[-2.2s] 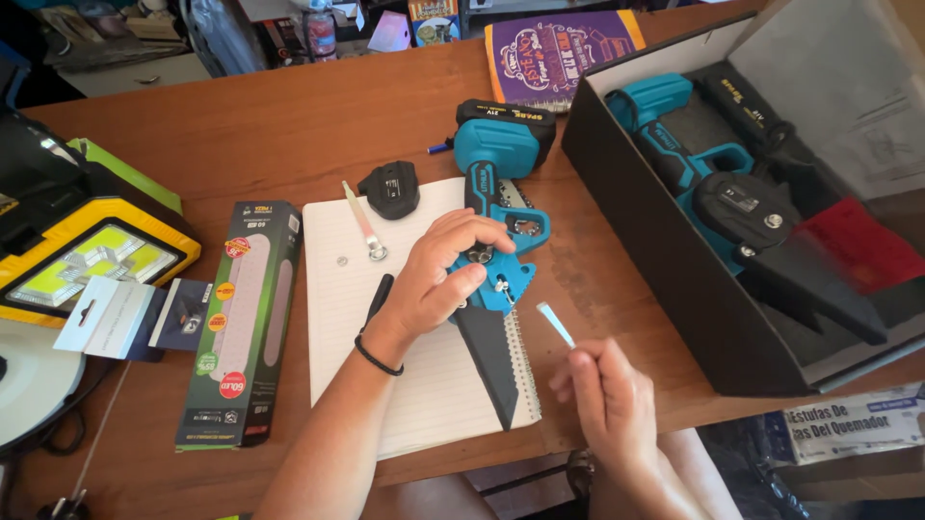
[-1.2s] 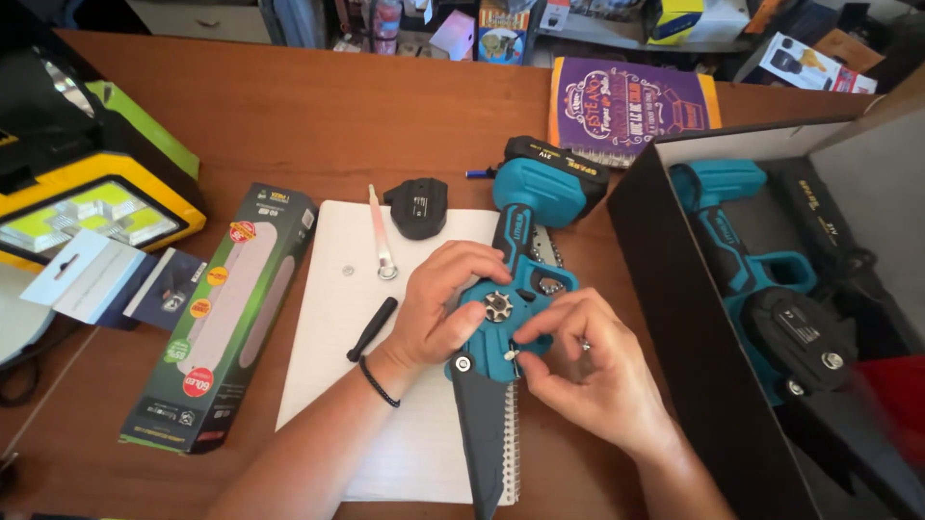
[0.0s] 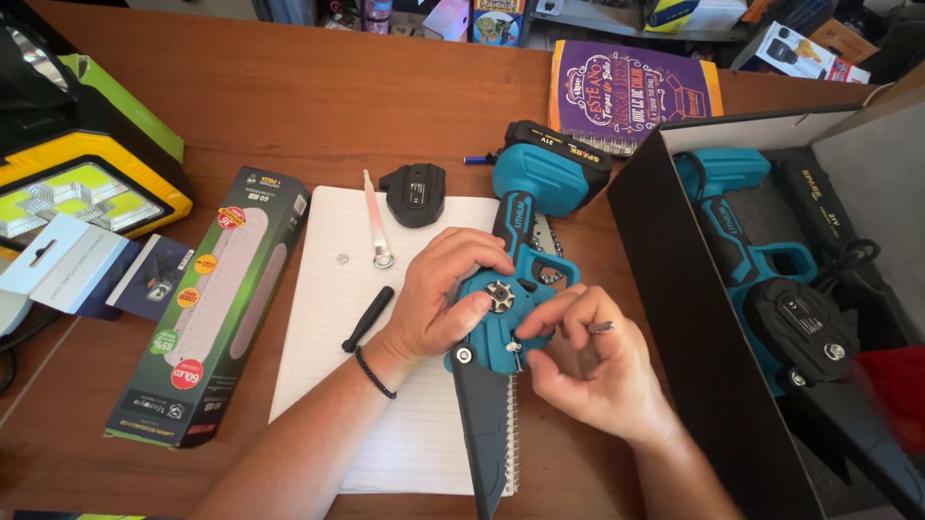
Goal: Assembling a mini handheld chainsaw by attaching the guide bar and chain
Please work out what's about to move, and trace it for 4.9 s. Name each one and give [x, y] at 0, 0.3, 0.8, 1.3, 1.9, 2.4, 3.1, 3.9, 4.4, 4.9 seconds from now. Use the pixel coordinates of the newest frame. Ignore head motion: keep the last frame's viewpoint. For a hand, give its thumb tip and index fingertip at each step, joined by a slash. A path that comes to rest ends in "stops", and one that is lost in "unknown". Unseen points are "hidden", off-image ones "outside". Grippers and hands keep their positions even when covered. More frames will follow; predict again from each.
thin metal wrench-screwdriver: [598, 326] [583, 340] [583, 347] [574, 272] [586, 355] [577, 354] [583, 355] [583, 348] [591, 338] [591, 338]
right hand: [531, 353]/[582, 347] [523, 376]/[572, 352] [522, 384]/[571, 354] [602, 310]/[606, 269] [611, 351]/[586, 357] [589, 352]/[570, 360] [602, 350]/[578, 359] [600, 345]/[578, 354] [610, 337]/[581, 340] [613, 336]/[587, 340]

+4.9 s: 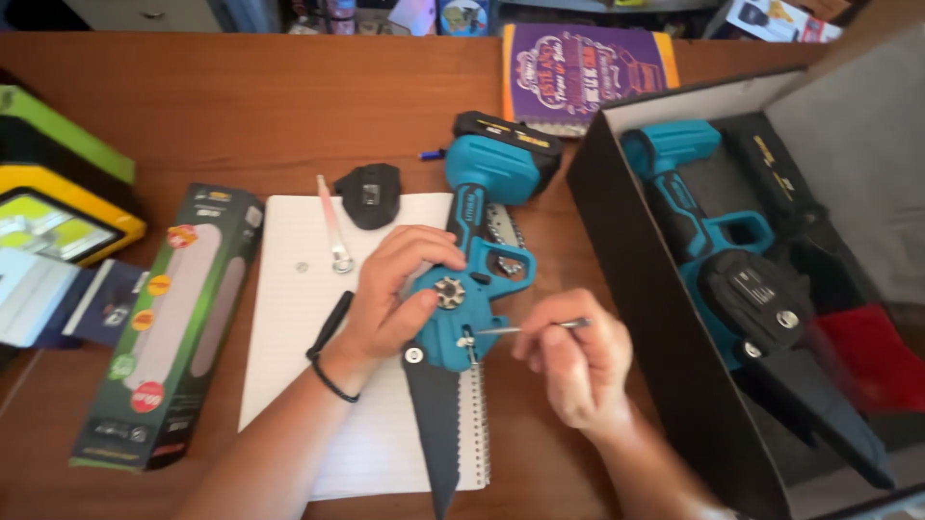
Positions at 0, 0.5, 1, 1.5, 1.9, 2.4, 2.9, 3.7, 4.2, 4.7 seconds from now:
teal mini chainsaw body: [462, 270] [463, 266] [459, 259] [456, 264] [456, 264] [456, 264] [456, 267] [426, 270] [423, 268] [412, 265]
thin metal wrench-screwdriver: [529, 328] [521, 338] [486, 274] [542, 300] [591, 322] stops
grey SPARK guide bar: [502, 227] [502, 227] [502, 227] [502, 227] [502, 227] [502, 227] [502, 227] [505, 257] [514, 223] [510, 221]
dark saw chain loop: [516, 230] [516, 230] [516, 230] [516, 230] [516, 230] [516, 230] [516, 230] [496, 266] [507, 232] [503, 226]
left hand: [433, 292]/[461, 267] [424, 289]/[450, 268] [413, 272]/[445, 254] [326, 215]/[323, 207] [350, 257]/[349, 248] outside/[379, 458] [446, 470]/[441, 451] [356, 419]/[316, 387] [343, 397]/[302, 372] [316, 370]/[276, 345]
right hand: [554, 323]/[530, 329] [549, 330]/[528, 342] [504, 302]/[492, 287] [545, 277]/[551, 265] [511, 289]/[522, 251] [499, 282]/[492, 248] [513, 270]/[511, 240] [499, 282]/[527, 282] [526, 248]/[536, 214] [528, 239]/[545, 234]

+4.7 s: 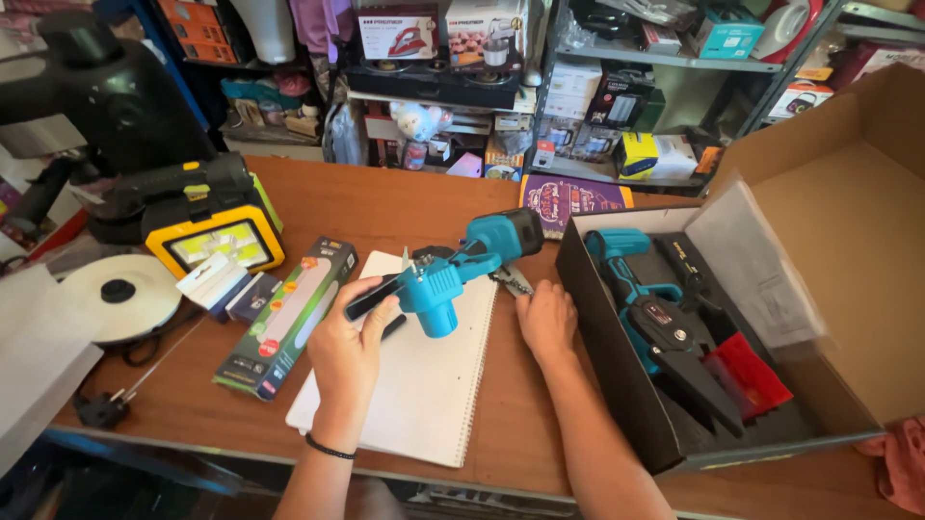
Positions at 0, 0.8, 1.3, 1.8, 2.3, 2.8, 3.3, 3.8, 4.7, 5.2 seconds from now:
teal mini chainsaw body: [448, 272] [437, 267] [471, 289] [465, 280] stops
grey SPARK guide bar: [513, 280] [541, 253] [501, 261] [469, 336] [501, 282] [467, 241] [508, 235] [508, 228] [517, 208] [517, 211]
dark saw chain loop: [509, 285] [552, 265] [522, 302] [502, 309] [516, 267] [497, 218] [554, 216] [549, 231] [538, 209] [540, 213]
left hand: [394, 296]/[378, 280] [376, 300]/[367, 285] [420, 364]/[432, 347] [476, 277]/[482, 262] [502, 295]/[504, 285] [472, 251]/[472, 250] [509, 238]/[504, 197] [501, 224]/[503, 222] [500, 207]/[500, 210] [506, 211]/[508, 188]
right hand: [526, 297]/[539, 297] [573, 279]/[563, 263] [533, 287]/[516, 271] [503, 308]/[491, 291] [513, 287]/[538, 254] [505, 201]/[508, 182] [570, 182]/[579, 169] [545, 195]/[555, 187] [553, 194]/[562, 174] [554, 194]/[557, 177]

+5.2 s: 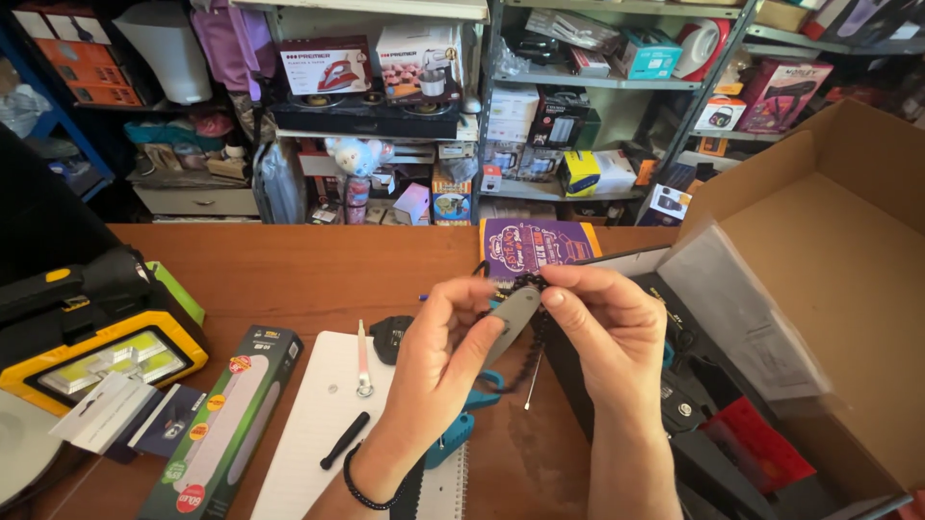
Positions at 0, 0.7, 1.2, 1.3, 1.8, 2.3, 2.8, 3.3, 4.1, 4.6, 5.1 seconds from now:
grey SPARK guide bar: [509, 321] [499, 340] [465, 379] [464, 382] [484, 361] [506, 346] [509, 342] [514, 349] [489, 332] [476, 321] [453, 308]
dark saw chain loop: [539, 325] [523, 364] [482, 346] [483, 346] [504, 366] [523, 357] [527, 354] [534, 360] [517, 334] [502, 315] [480, 306]
left hand: [495, 323]/[493, 292] [482, 330]/[482, 318] [451, 324]/[454, 312] [458, 327]/[461, 315] [476, 337]/[482, 314] [492, 346]/[492, 329] [495, 350]/[491, 330] [504, 360]/[501, 338] [474, 343]/[466, 322] [458, 333]/[449, 313] [434, 323]/[429, 304]
right hand: [550, 295]/[550, 273] [528, 327]/[534, 295] [479, 359]/[476, 316] [475, 366]/[476, 316] [502, 337]/[513, 283] [534, 316]/[560, 273] [539, 311]/[568, 275] [539, 313]/[567, 281] [527, 315]/[529, 272] [505, 327]/[517, 289] [483, 336]/[504, 266]

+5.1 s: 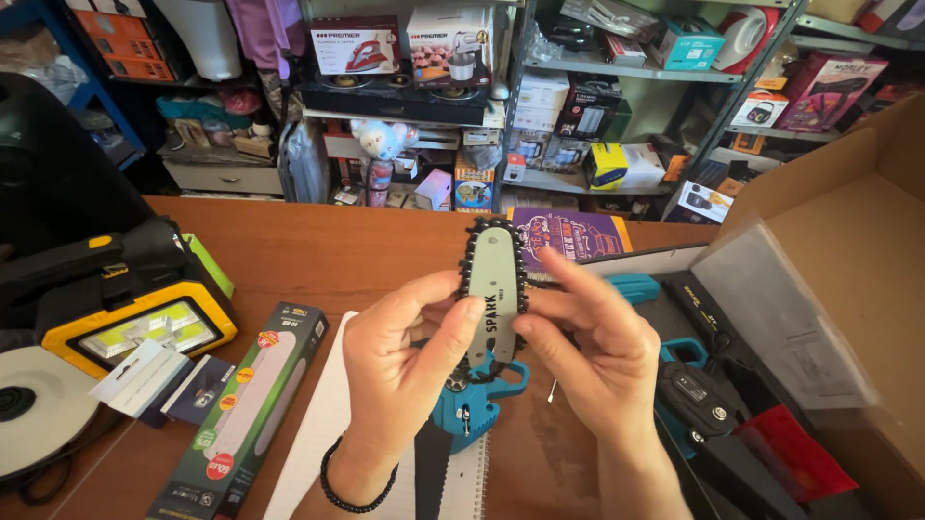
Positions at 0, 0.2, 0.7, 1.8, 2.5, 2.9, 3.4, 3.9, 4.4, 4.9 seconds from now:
grey SPARK guide bar: [493, 293] [489, 293] [507, 303] [564, 269] [511, 253] [492, 241] [541, 257] [487, 267] [463, 257] [466, 260]
dark saw chain loop: [520, 293] [516, 293] [533, 308] [596, 271] [545, 250] [528, 239] [568, 267] [520, 254] [496, 254] [496, 258]
left hand: [474, 308]/[468, 288] [468, 307]/[460, 287] [482, 314]/[484, 295] [520, 344]/[520, 314] [510, 324]/[511, 300] [491, 322]/[488, 295] [491, 326]/[478, 304] [509, 326]/[510, 316] [489, 316]/[494, 268] [483, 310]/[497, 295]
right hand: [520, 324]/[547, 254] [514, 331]/[529, 294] [510, 339]/[507, 317] [573, 312]/[594, 279] [552, 315]/[566, 280] [533, 330]/[543, 299] [521, 330]/[534, 312] [553, 322]/[559, 296] [511, 341]/[516, 321] [551, 316]/[561, 289]

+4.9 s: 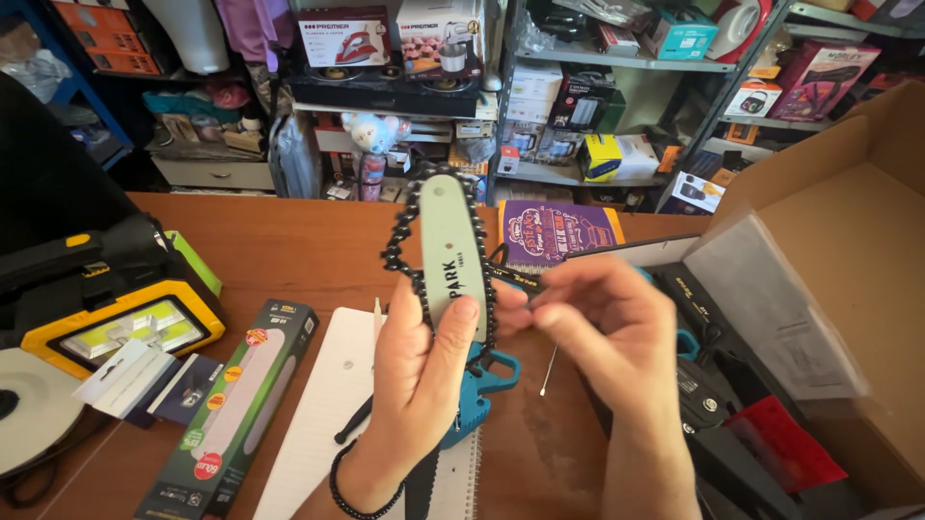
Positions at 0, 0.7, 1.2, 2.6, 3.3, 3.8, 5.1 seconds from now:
grey SPARK guide bar: [451, 253] [571, 277] [564, 286] [550, 298] [503, 343] [468, 364] [487, 462]
dark saw chain loop: [481, 250] [598, 280] [592, 282] [554, 274] [505, 365] [469, 383] [504, 444]
left hand: [468, 303]/[483, 288] [523, 328]/[515, 365] [509, 331]/[558, 337] [471, 352]/[528, 350] [441, 342]/[482, 322] [416, 362]/[440, 342] [447, 410]/[464, 391]
right hand: [540, 308]/[550, 281] [575, 301]/[583, 298] [579, 296]/[579, 303] [551, 310]/[557, 306] [506, 339]/[494, 327] [473, 373]/[454, 351] [501, 495]/[501, 477]

